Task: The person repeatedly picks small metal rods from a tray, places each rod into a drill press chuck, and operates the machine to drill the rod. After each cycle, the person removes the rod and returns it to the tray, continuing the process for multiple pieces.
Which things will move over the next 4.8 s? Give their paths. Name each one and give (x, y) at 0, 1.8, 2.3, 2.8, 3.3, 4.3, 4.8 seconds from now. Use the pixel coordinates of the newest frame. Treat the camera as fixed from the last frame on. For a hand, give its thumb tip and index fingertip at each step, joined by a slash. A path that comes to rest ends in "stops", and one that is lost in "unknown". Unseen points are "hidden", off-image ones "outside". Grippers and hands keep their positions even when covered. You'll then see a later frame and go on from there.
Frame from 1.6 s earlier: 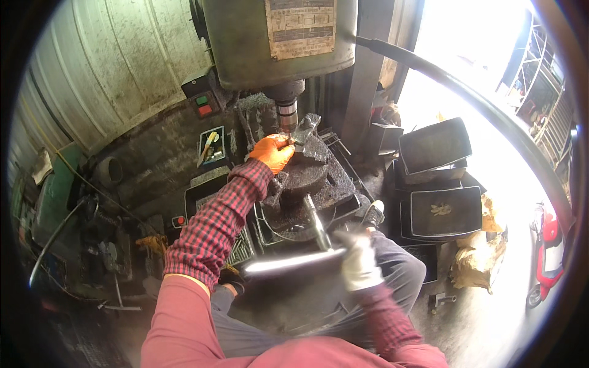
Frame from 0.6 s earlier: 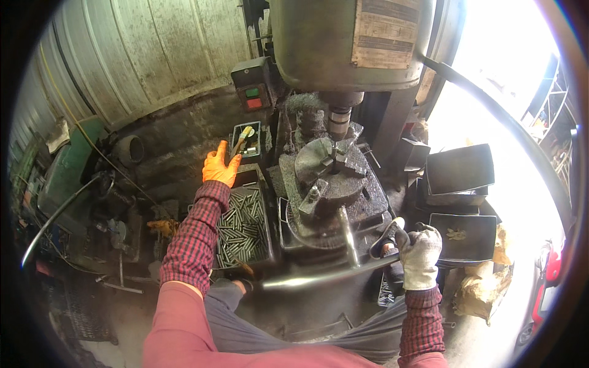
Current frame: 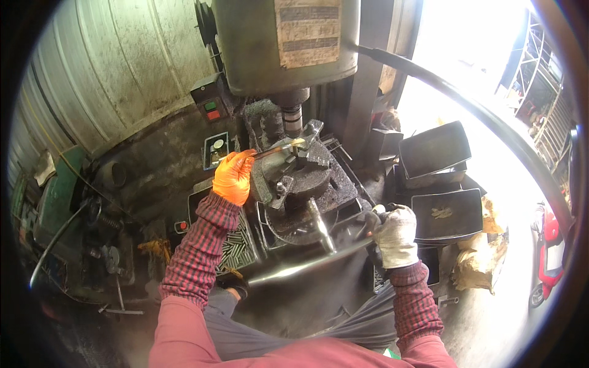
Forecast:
small wooden-handled oil brush: (279, 148) (212, 155) stops
long drill press feed lever: (492, 120) hidden (472, 138) (467, 142) (462, 146) (456, 152) (471, 149)
left hand: (251, 159)/(252, 153) (230, 225)/(217, 207) (241, 227)/(229, 206) stops

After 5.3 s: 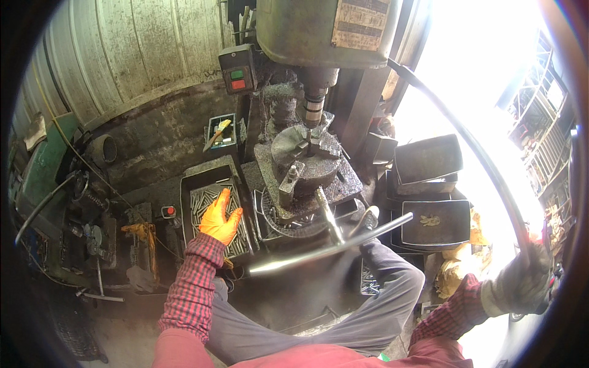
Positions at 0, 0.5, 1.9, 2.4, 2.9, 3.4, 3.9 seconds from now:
long T-handle chuck wrench: (341, 246) (341, 246) (341, 246) (339, 244) (344, 251) (325, 245) (346, 243)
long drill press feed lever: (479, 152) (482, 143) (510, 128) (510, 128) (510, 128) hidden hidden
left hand: (238, 212)/(225, 191) (238, 211)/(225, 189) (255, 238)/(241, 214) (284, 265)/(291, 249) (280, 218)/(274, 200) (202, 205)/(199, 195) (227, 200)/(221, 187)
right hand: (539, 244)/(537, 258) (544, 231)/(547, 245) (443, 191)/(436, 186) (430, 182)/(418, 191) (432, 179)/(402, 172) (252, 275)/(265, 271) (331, 259)/(336, 247)

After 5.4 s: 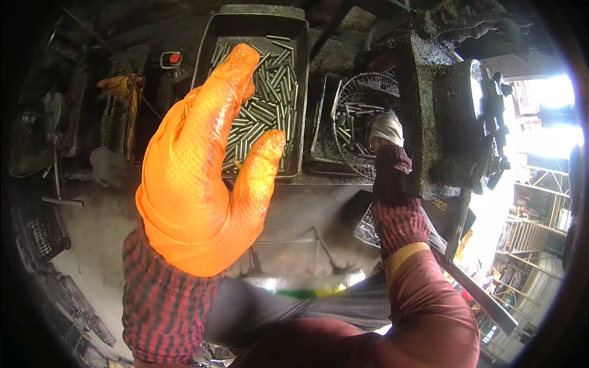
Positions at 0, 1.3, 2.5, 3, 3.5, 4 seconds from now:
small metal rod: hidden (315, 222) (266, 192) (265, 182) hidden hidden
small metal rod: hidden hidden (282, 197) (282, 185) hidden hidden
left hand: (265, 135)/(252, 60) (327, 247)/(324, 215) (270, 178)/(278, 186) (267, 168)/(273, 175) (322, 159)/(319, 153) (256, 74)/(258, 59)
right hand: (376, 122)/(376, 113) (311, 243)/(338, 200) (308, 255)/(328, 208) (309, 253)/(326, 207) (330, 257)/(343, 221) (317, 255)/(322, 227)

